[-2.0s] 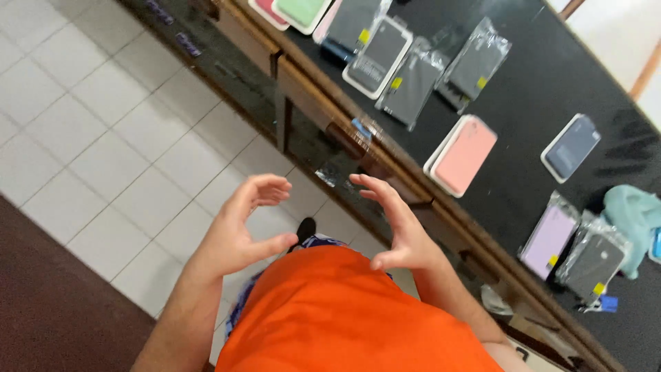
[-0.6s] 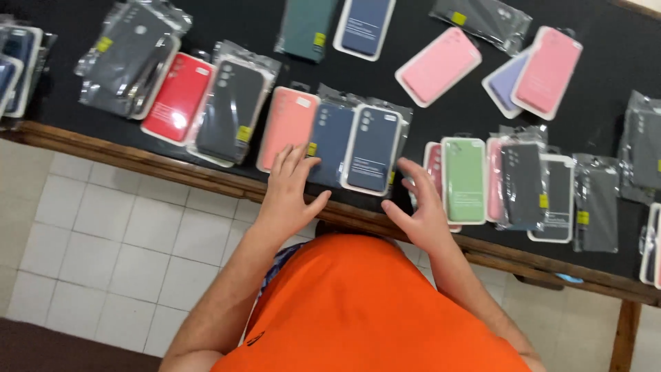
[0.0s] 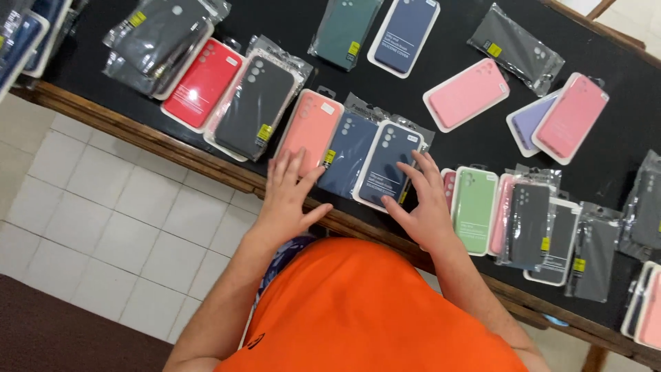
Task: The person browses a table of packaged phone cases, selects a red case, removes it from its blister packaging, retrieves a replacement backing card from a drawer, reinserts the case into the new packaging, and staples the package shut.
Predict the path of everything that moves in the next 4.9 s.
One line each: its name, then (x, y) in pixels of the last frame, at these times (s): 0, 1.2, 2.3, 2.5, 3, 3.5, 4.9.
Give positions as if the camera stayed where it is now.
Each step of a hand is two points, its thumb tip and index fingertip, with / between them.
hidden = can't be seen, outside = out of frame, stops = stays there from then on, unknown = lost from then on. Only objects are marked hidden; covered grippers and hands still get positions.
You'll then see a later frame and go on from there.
black bagged case with round hole: (160, 28) (160, 28) (160, 28) (160, 28) (159, 29) (123, 9) (63, 8)
black case in clear bag: hidden hidden hidden hidden hidden (151, 57) (84, 22)
black case in clear bag: (255, 105) (264, 112) (282, 125) (287, 127) (292, 131) stops
pink case in blister pack: hidden (245, 103) (264, 119) (268, 121) (272, 124) stops
purple case in blister pack: hidden (238, 93) (254, 119) (258, 121) (262, 122) stops
left hand: (332, 207)/(323, 168) (233, 147)/(236, 104) (180, 132)/(189, 84) (144, 58)/(107, 10) (162, 72)/(122, 19) (133, 62)/(84, 9) (164, 92)/(99, 39)
right hand: (382, 198)/(397, 164) (271, 146)/(306, 125) (282, 151)/(315, 128) (285, 153)/(319, 130) (296, 160)/(330, 137) (299, 160)/(331, 137) (300, 165)/(328, 137)

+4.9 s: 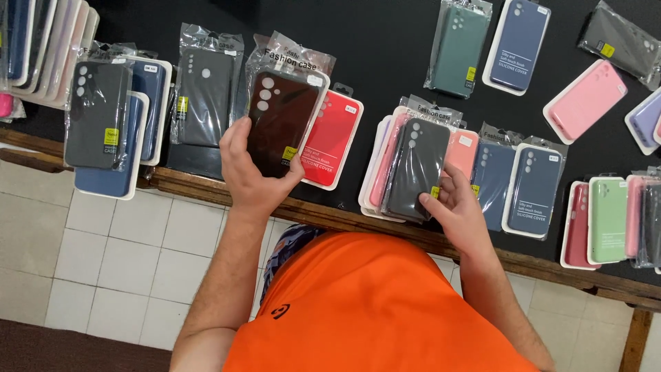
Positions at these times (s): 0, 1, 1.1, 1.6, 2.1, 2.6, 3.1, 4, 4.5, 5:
black case in clear bag: (280, 121) (203, 80) (203, 80) hidden hidden hidden hidden hidden hidden hidden
black case in white blister pack: hidden (267, 94) (234, 83) (201, 84) (201, 84) hidden hidden hidden hidden hidden
black bagged case with five camera holes: hidden (303, 95) (303, 95) (303, 95) (255, 73) (200, 85) stops
black case in clear bag: hidden hidden hidden hidden (288, 94) (288, 94) (265, 92) (265, 99) stops
black case in clear bag: (417, 168) (416, 169) (417, 170) (415, 170) (414, 170) (415, 169) (415, 169) (401, 174) (358, 164) (337, 155)
pink case in blister pack: (386, 160) (384, 160) (385, 161) (383, 161) (382, 162) (383, 160) (383, 160) (369, 156) (370, 143) (370, 130)
left hand: (295, 154)/(246, 119) (285, 141)/(235, 93) (263, 127)/(199, 82) (257, 116)/(219, 86) (262, 120)/(220, 73) (276, 116)/(263, 88) (287, 122)/(275, 100) (374, 185)/(363, 147) (341, 176)/(335, 141) (318, 170)/(321, 134)
right hand: (431, 199)/(448, 164) (431, 199)/(448, 166) (430, 200)/(448, 166) (429, 200)/(447, 165) (428, 199)/(446, 164) (426, 200)/(446, 162) (426, 197)/(446, 163) (408, 201)/(428, 167) (427, 209)/(434, 173) (423, 212)/(438, 183)

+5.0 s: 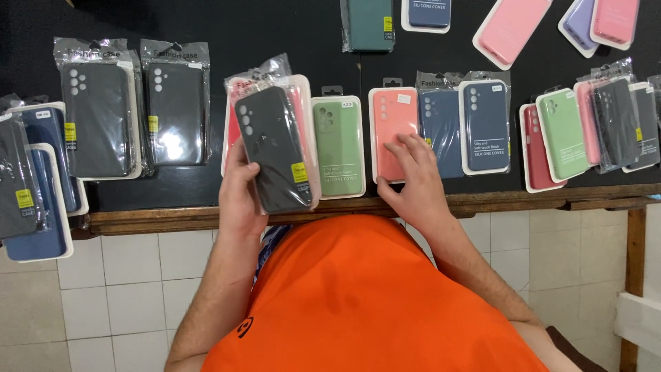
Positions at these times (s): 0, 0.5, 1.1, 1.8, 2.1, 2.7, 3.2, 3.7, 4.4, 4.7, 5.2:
black case in clear bag: (274, 149) (325, 155) (331, 156) (326, 157) (326, 158) (276, 149) (303, 159) (233, 152) (265, 156) (322, 160) (340, 165)
black bagged case with white sticker: hidden hidden hidden hidden hidden (309, 144) (331, 159) (250, 147) (270, 153) (281, 157) (299, 173)
pink case in blister pack: (299, 114) hidden hidden hidden hidden (345, 155) (355, 153) (424, 123) (337, 142) (353, 125) (353, 125)
left hand: (257, 170)/(251, 132) (307, 170)/(295, 135) (312, 169)/(303, 135) (308, 169)/(300, 137) (307, 170)/(298, 137) (260, 166)/(253, 135) (279, 172)/(280, 143) (224, 167)/(231, 134) (258, 166)/(254, 140) (313, 176)/(290, 138) (296, 167)/(297, 139)
right hand: (380, 180)/(385, 147) (375, 183)/(394, 138) (387, 177)/(412, 139) (385, 177)/(404, 140) (379, 179)/(391, 151) (363, 181)/(370, 154) (362, 176)/(388, 129) (440, 141)/(474, 97) (351, 166)/(368, 123) (350, 183)/(359, 146) (356, 176)/(359, 151)

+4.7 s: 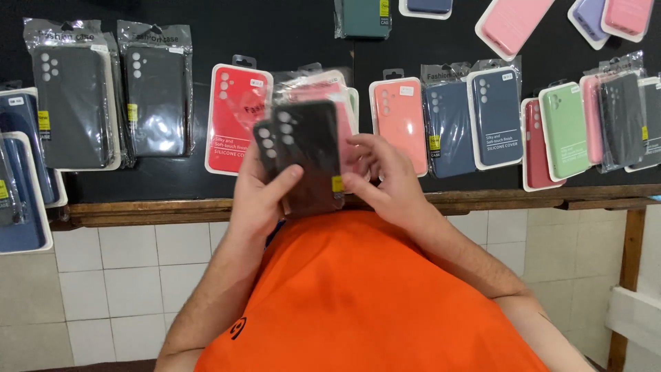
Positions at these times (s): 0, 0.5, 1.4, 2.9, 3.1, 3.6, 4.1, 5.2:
black case in clear bag: (310, 155) (329, 161) (362, 139) (317, 141) stops
black bagged case with white sticker: (268, 150) (286, 167) (295, 165) (258, 154) (277, 160) (375, 181) (398, 165) (331, 126)
salmon case in blister pack: (399, 124) (399, 124) (399, 124) (423, 131) (449, 143) (634, 155) outside (463, 138)
left hand: (301, 171)/(278, 130) (284, 161)/(285, 131) (274, 155)/(281, 139) (225, 146)/(230, 123) (244, 150)/(250, 128) (356, 181)/(345, 153) (394, 176)/(363, 155) (324, 132)/(305, 97)
right hand: (340, 179)/(350, 140) (346, 172)/(350, 146) (379, 144)/(381, 124) (379, 168)/(402, 132) (389, 174)/(417, 135) (503, 197)/(539, 157) (579, 200)/(599, 162) (464, 152)/(478, 132)

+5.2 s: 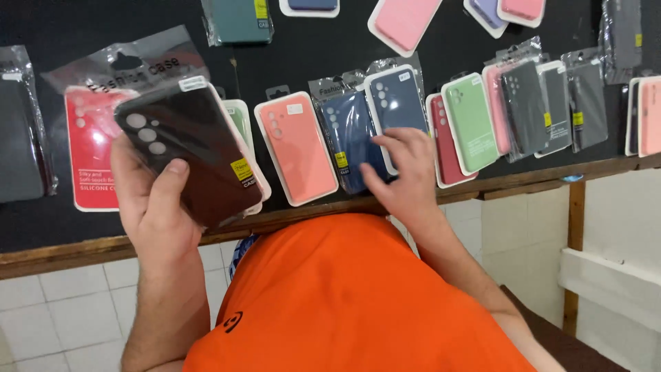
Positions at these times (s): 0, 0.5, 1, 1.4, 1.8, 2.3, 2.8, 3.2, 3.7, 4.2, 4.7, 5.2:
black bagged case with white sticker: (191, 155) (174, 167) (160, 183) (168, 170) (173, 171) (228, 190) (240, 185) (241, 175) (297, 164) (300, 165) (300, 165) hidden
navy case in white blister pack: (399, 116) (400, 113) (298, 152) (295, 154) (309, 148) (308, 145) (350, 125) (302, 137) (327, 154) (327, 154) hidden hidden
black case in clear bag: hidden hidden (403, 123) (403, 123) (403, 123) (403, 123) (403, 123) (403, 123) (403, 123) (404, 115) (332, 143) (300, 161)
left hand: (179, 164)/(151, 125) (165, 174)/(127, 131) (152, 186)/(113, 148) (159, 172)/(117, 132) (164, 175)/(121, 136) (222, 184)/(205, 146) (237, 178)/(213, 145) (229, 169)/(185, 130) (297, 175)/(281, 119) (321, 185)/(304, 137) (290, 170)/(271, 124) (305, 187)/(302, 150)
right hand: (364, 161)/(374, 140) (392, 152)/(422, 110) (302, 205)/(318, 150) (310, 208)/(312, 157) (310, 200)/(330, 149) (307, 201)/(319, 131) (340, 188)/(363, 115) (310, 199)/(313, 124) (373, 155)/(387, 124) (390, 153)/(415, 111) (326, 195)/(346, 125) (411, 145)/(427, 124)

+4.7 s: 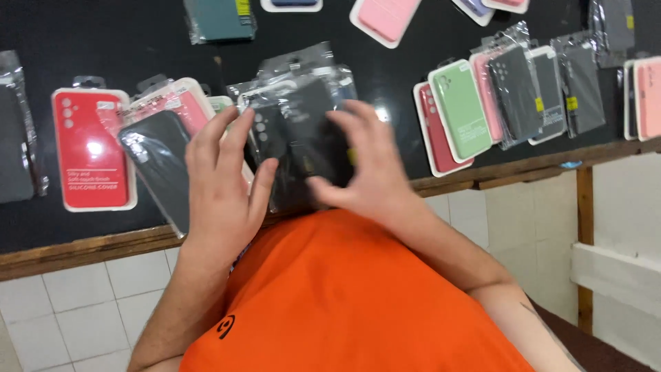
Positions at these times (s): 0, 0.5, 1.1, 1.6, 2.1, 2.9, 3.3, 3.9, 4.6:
black case in clear bag: (315, 132) (286, 153) (286, 153) (286, 153) (286, 153) hidden hidden hidden hidden
light pink case in blister pack: (385, 14) (385, 14) (385, 14) (385, 14) outside (279, 141) (277, 144) (272, 150) (272, 150)
left hand: (273, 160)/(250, 113) (293, 179)/(288, 142) (289, 181)/(274, 133) (291, 178)/(280, 129) (277, 176)/(265, 134) (278, 181)/(280, 152) (295, 185)/(292, 148) (400, 180)/(412, 143) (528, 4)/outside
right hand: (313, 186)/(329, 114) (399, 133)/(413, 111) (402, 137)/(410, 122) (374, 86)/(392, 56) (364, 17)/outside (284, 205)/(278, 166) (341, 170)/(342, 151) (439, 159)/(444, 146) (563, 127)/(558, 122)

